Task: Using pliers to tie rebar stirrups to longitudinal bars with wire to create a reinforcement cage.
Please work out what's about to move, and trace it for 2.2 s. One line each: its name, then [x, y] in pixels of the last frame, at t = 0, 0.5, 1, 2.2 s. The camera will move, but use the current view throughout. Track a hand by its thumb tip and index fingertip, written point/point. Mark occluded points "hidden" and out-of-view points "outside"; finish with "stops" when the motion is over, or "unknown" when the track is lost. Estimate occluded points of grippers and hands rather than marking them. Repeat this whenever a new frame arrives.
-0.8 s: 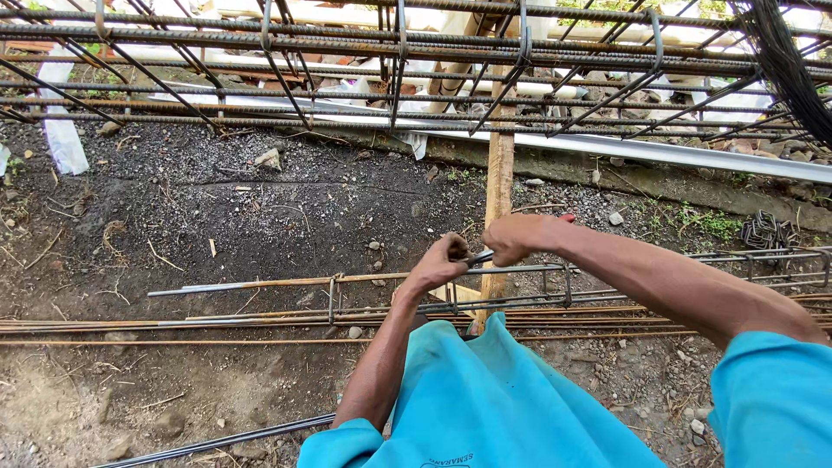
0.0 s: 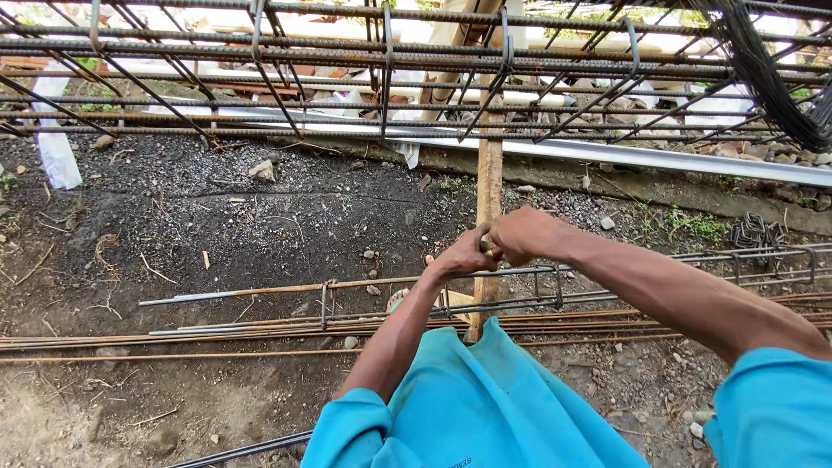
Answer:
red-handled pliers: [490, 244] [506, 207] [487, 243] [518, 263]
left hand: [497, 271]/[498, 239] [496, 244]/[497, 240] [506, 274]/[488, 244] [506, 275]/[502, 268]
right hand: [512, 254]/[513, 244] [497, 228]/[480, 220] [504, 248]/[515, 242] [540, 276]/[535, 261]

